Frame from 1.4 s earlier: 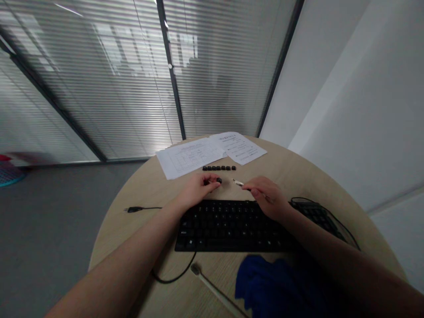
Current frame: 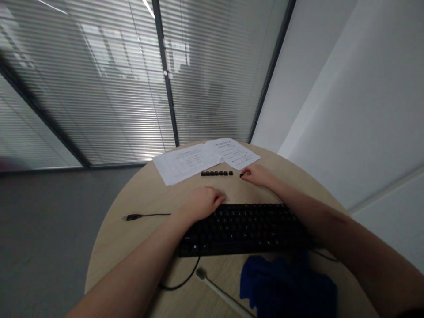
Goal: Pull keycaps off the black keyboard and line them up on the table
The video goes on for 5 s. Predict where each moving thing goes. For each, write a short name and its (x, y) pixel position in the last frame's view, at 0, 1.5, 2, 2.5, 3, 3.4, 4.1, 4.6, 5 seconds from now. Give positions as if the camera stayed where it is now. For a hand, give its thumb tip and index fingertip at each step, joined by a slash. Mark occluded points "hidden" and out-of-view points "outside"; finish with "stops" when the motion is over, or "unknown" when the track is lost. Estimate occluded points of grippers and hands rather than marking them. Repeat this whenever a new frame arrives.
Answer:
keycap puller with black handle and metal tips: hidden hidden hidden (312, 204) (261, 190) (261, 193) (257, 199) stops
left hand: (224, 199)/(218, 204) (224, 196)/(216, 204) (223, 196)/(216, 205) (226, 199)/(219, 204) (234, 209)/(235, 207) (233, 210)/(234, 208) (231, 211)/(228, 209) stops

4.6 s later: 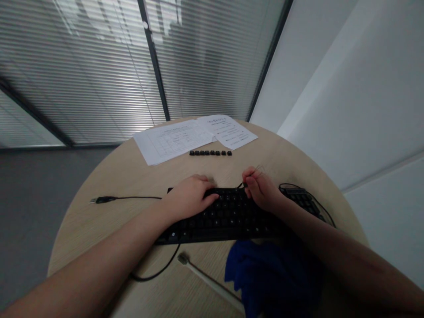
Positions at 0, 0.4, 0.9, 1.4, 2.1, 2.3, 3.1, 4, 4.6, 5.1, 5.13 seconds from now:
keycap puller with black handle and metal tips: (246, 182) (246, 182) (245, 184) (248, 183) (246, 182) (243, 184) (236, 190) (251, 188) hidden hidden hidden
black keycap: hidden hidden hidden hidden (231, 179) (223, 181) (215, 186) (210, 177) (230, 195) stops
left hand: (218, 195)/(216, 193) (218, 195)/(216, 192) (217, 195)/(216, 192) (217, 195)/(215, 193) (216, 190)/(219, 178) (216, 191)/(222, 178) (215, 190)/(215, 187) (209, 183)/(212, 176) (230, 203)/(221, 194) (230, 202)/(226, 200) (229, 202)/(226, 201)
right hand: (243, 177)/(244, 184) (241, 182)/(244, 187) (240, 184)/(244, 190) (246, 179)/(246, 187) (246, 187)/(243, 188) (245, 192)/(239, 191) (243, 197)/(236, 200) (253, 189)/(247, 196) (234, 200)/(230, 193) stops

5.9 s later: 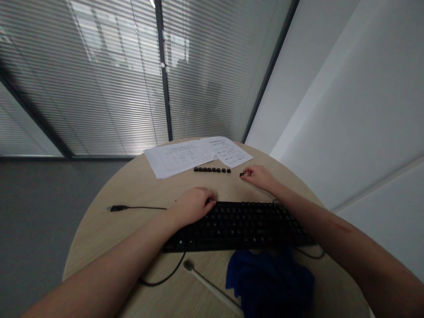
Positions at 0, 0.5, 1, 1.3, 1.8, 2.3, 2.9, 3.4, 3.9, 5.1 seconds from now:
keycap puller with black handle and metal tips: hidden hidden hidden hidden (261, 192) (258, 194) (255, 194) (255, 194) (254, 196) (253, 197)
black keycap: (241, 175) (233, 171) stops
right hand: (242, 178)/(243, 177) (235, 173)/(235, 171) (236, 173)/(236, 167) (255, 165)/(252, 169) (261, 185)/(261, 191) (264, 185)/(257, 194) (259, 182)/(255, 193) (256, 184)/(254, 195) (255, 185)/(253, 196) (252, 195)/(250, 200)

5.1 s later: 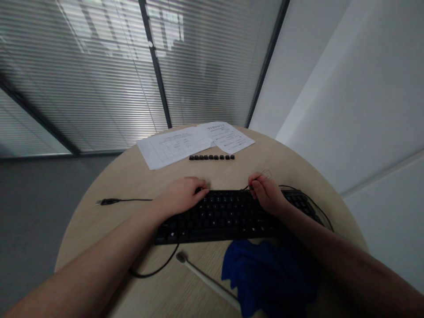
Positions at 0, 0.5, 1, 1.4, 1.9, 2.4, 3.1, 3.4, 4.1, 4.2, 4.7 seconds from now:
keycap puller with black handle and metal tips: (252, 185) (261, 176) (241, 195) (239, 201) (238, 203) hidden hidden hidden hidden hidden hidden
black keycap: (242, 192) (247, 181) (223, 191) (218, 198) (213, 185) (227, 201) (235, 196) (247, 167) (236, 158) stops
left hand: (207, 191)/(205, 194) (207, 191)/(205, 194) (218, 199)/(225, 185) (218, 205)/(221, 199) (214, 191)/(216, 188) (223, 209)/(230, 205) (218, 201)/(227, 195) (204, 187)/(212, 182) (206, 191)/(213, 186) stops
right hand: (250, 182)/(248, 187) (266, 168)/(260, 176) (249, 201)/(239, 203) (249, 209)/(239, 211) (255, 218)/(236, 212) (241, 204)/(229, 199) (239, 197)/(237, 197) (249, 169)/(248, 167) (238, 160)/(237, 157) (238, 160)/(236, 154) (246, 152)/(243, 153)

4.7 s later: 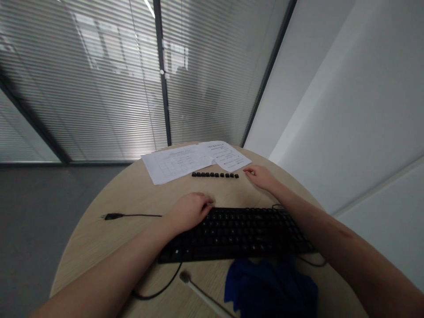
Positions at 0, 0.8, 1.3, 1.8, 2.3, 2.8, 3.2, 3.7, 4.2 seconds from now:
right hand: (246, 172)/(243, 172) (267, 192)/(264, 197) (268, 193)/(261, 199) (262, 190)/(258, 199) (262, 187)/(258, 197) (261, 192)/(257, 201) (256, 201)/(254, 207) (253, 205)/(254, 205) (255, 201)/(258, 202)

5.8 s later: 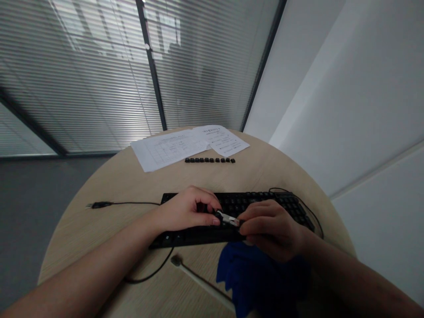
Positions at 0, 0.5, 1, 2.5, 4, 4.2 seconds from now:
black keycap: (218, 216) (215, 205) (215, 194) (250, 172) (237, 159) (237, 159)
left hand: (220, 223)/(219, 220) (217, 210)/(213, 209) (216, 200)/(220, 195) (207, 193)/(211, 194) (206, 198)/(209, 198) (205, 198)/(210, 198)
right hand: (250, 239)/(241, 241) (251, 241)/(243, 237) (254, 212)/(244, 213) (250, 175)/(250, 172) (243, 161)/(240, 158) (240, 157)/(237, 156)

